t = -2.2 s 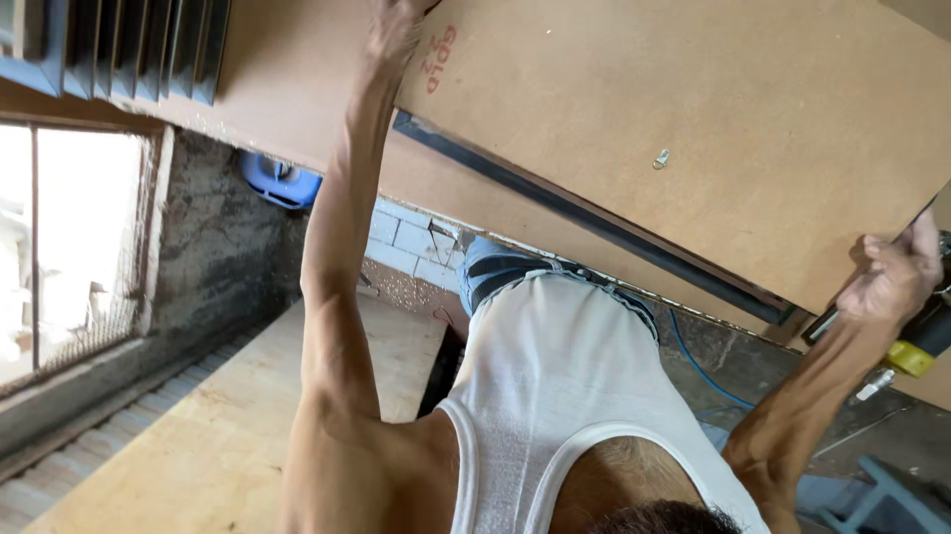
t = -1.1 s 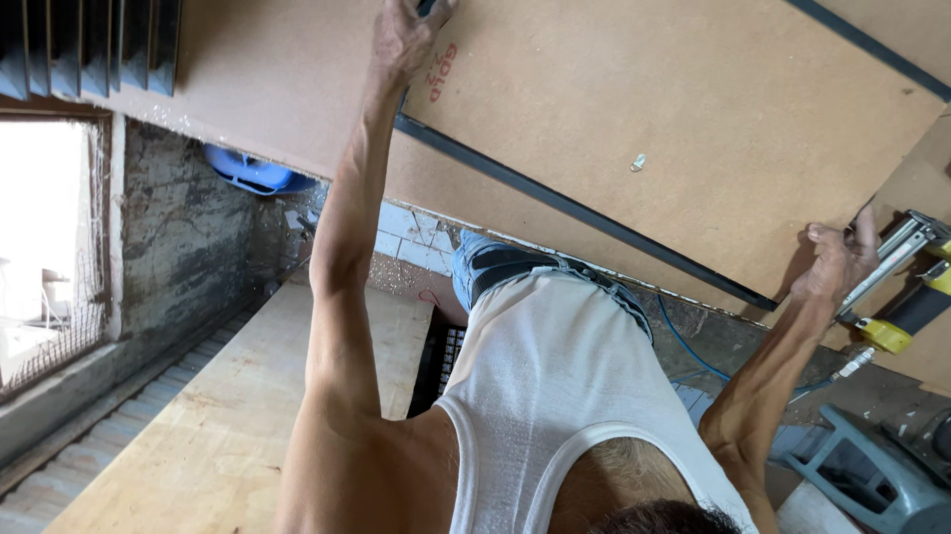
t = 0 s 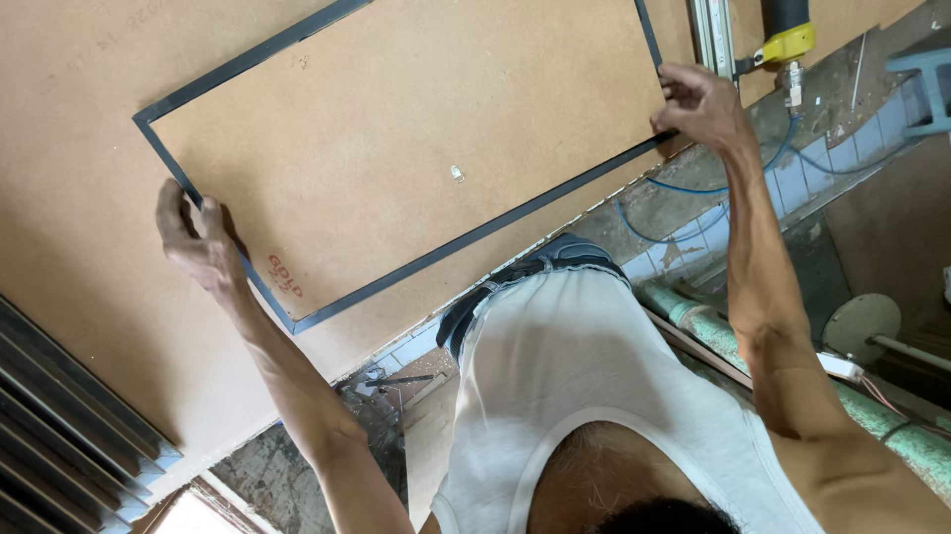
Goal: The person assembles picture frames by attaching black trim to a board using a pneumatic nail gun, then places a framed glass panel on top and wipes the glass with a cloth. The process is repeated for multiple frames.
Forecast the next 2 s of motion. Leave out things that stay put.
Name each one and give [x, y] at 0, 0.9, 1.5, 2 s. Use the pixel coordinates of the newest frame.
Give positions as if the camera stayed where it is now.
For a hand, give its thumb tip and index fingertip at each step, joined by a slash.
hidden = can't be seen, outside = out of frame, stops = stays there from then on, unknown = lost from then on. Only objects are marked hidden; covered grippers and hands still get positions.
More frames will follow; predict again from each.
brown backing board: [416, 148] [416, 145] [418, 132] [382, 168]
yellow pneumatic nail gun: [758, 30] [758, 30] [758, 30] outside
left hand: [211, 190]/[174, 176] [188, 149]/[176, 129] [291, 119]/[239, 93] [579, 24]/outside
right hand: [649, 115]/[656, 56] [645, 115]/[645, 74] [633, 134]/[639, 82] [737, 40]/[738, 8]

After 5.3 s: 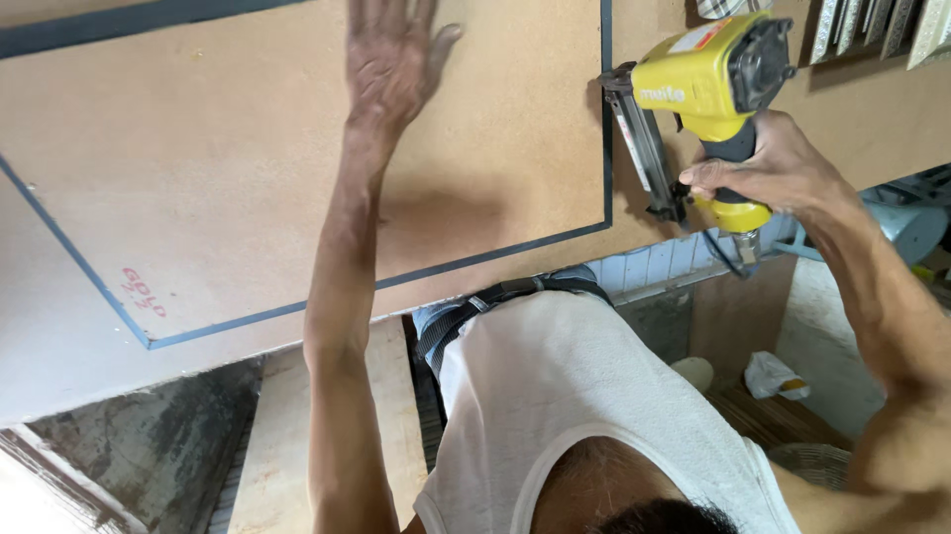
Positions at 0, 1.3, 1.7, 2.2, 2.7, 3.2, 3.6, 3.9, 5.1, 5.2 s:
yellow pneumatic nail gun: [698, 119] [641, 67] [475, 61] [452, 48] [198, 66] [143, 50] [135, 45] [103, 72] [24, 169] [75, 203]
right hand: [688, 180]/[696, 156] [640, 83]/[657, 52] [493, 102]/[500, 66] [474, 102]/[482, 58] [274, 123]/[258, 67] [230, 105]/[214, 48] [229, 103]/[211, 49] [211, 133]/[188, 77] [147, 202]/[120, 147] [184, 236]/[165, 188]

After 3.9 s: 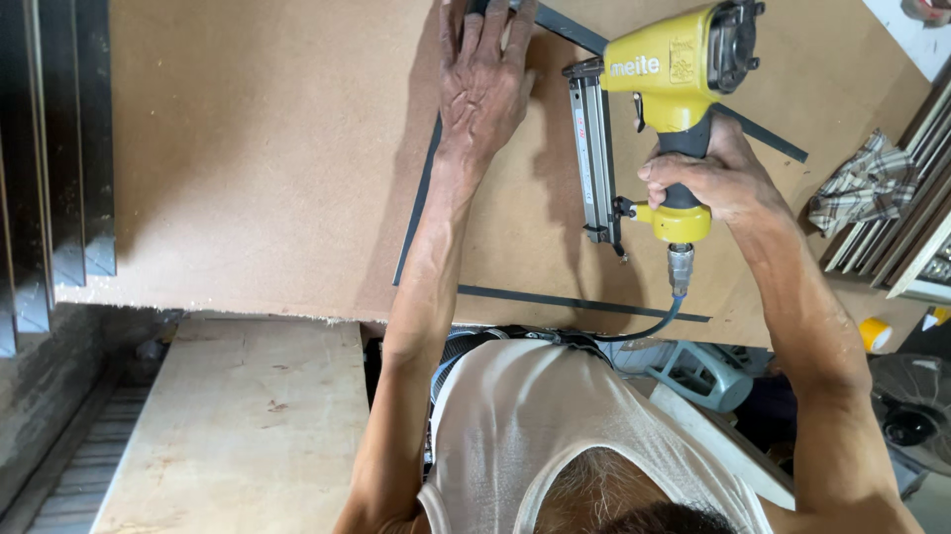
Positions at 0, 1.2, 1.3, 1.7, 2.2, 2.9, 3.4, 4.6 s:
yellow pneumatic nail gun: [664, 119] [571, 151] [563, 187] [520, 256] [509, 265] [574, 332] [574, 332] [619, 353]
left hand: [527, 72]/[518, 17] [482, 174]/[458, 131] [473, 206]/[446, 165] [455, 239]/[434, 210] [455, 233]/[436, 206] [458, 273]/[455, 231] [457, 263]/[459, 230] [483, 276]/[484, 244]
right hand: [644, 173]/[648, 132] [588, 194]/[583, 147] [583, 227]/[576, 184] [553, 279]/[552, 257] [545, 280]/[546, 263] [584, 342]/[587, 329] [571, 340]/[574, 329] [602, 374]/[606, 361]

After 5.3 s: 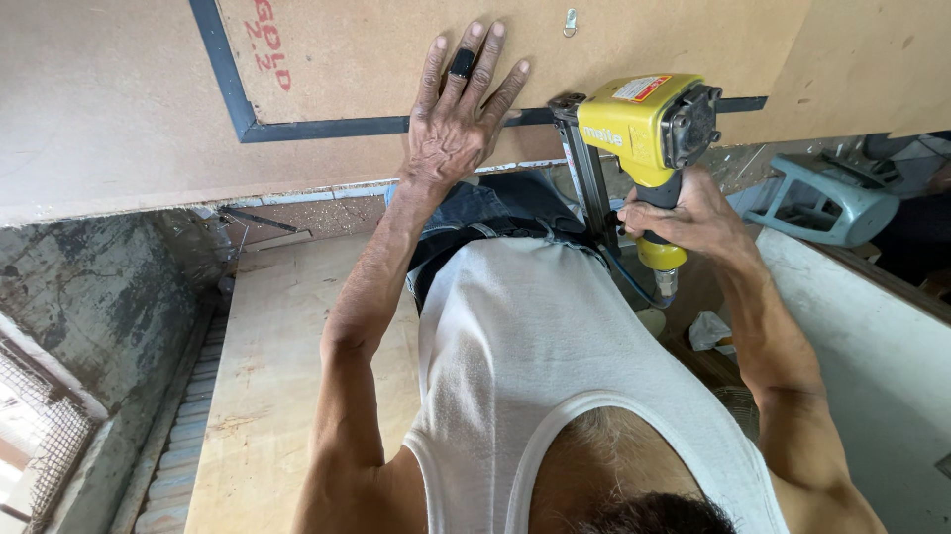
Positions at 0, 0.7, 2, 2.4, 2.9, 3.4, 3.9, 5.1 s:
brown backing board: [535, 30] [535, 30] [535, 30] outside outside hidden hidden hidden
framed sword picture: [528, 37] [528, 37] [528, 37] outside outside outside outside outside
yellow pneumatic nail gun: [639, 160] [757, 172] [896, 42] outside stops
left hand: [507, 110]/[528, 67] [589, 107]/[615, 60] [524, 19]/outside outside outside [380, 25]/[429, 23] outside outside
right hand: [623, 217]/[630, 207] [718, 218]/[725, 202] [876, 65]/[881, 42] outside outside [788, 174]/[792, 152] [810, 187]/[810, 191] outside

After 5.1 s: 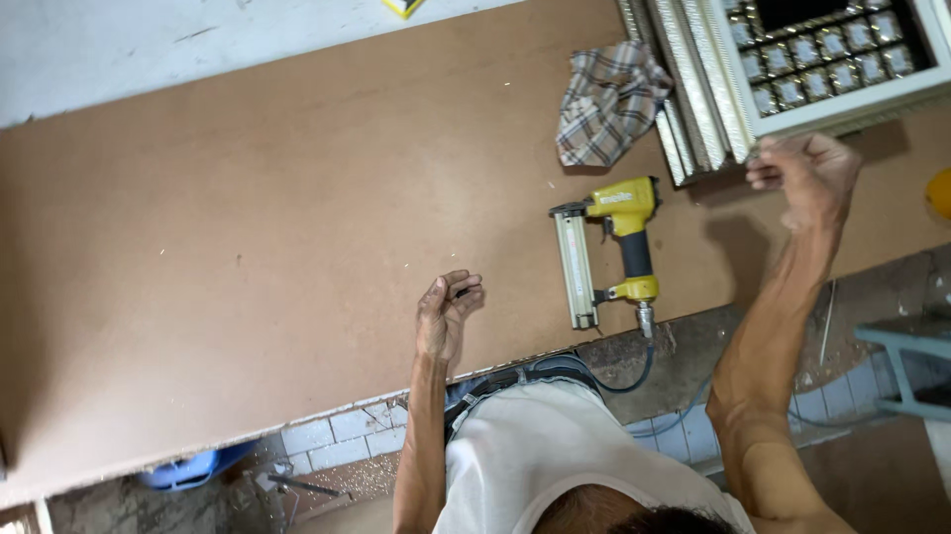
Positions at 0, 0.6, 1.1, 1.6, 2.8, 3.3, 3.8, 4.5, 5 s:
empty gold frame with glass: hidden outside outside outside [215, 227] [328, 252] [241, 226] [321, 282] [334, 258]
left hand: [438, 281]/[463, 275] [38, 485]/[47, 472] outside outside [6, 285]/[13, 255] [149, 265]/[149, 284] outside [105, 433]/[107, 414] [158, 359]/[159, 359]
right hand: [769, 145]/[767, 153] [277, 274]/[288, 275] outside outside [526, 178]/[538, 167] [490, 190]/[502, 193] [546, 170]/[559, 144] [591, 306]/[555, 275] unknown

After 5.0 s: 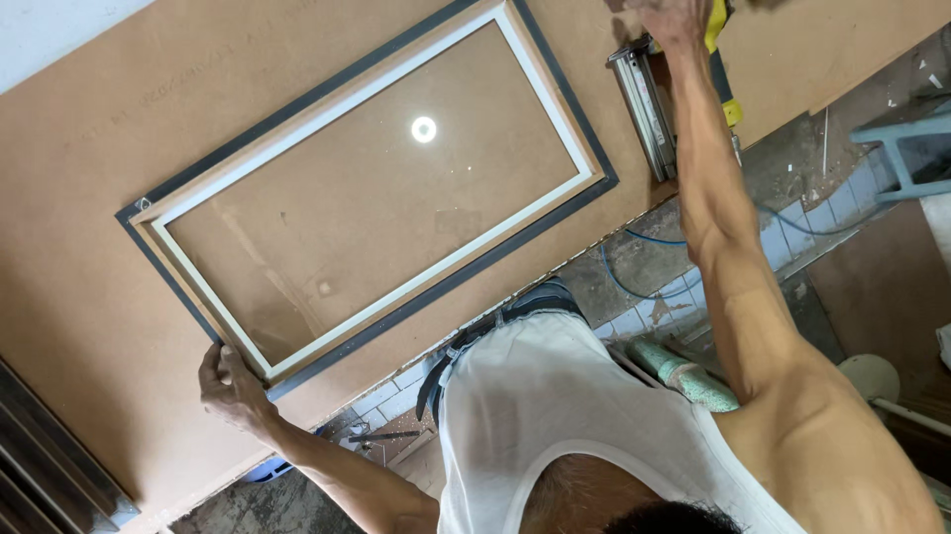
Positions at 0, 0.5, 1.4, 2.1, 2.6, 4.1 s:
plaid cloth: hidden [616, 32] [474, 89] [382, 150] [379, 172] [415, 163]
left hand: [224, 355]/[222, 356] [218, 322]/[203, 325] [185, 272]/[178, 262] [189, 267]/[180, 259] [180, 260]/[171, 251] [192, 268]/[185, 260]

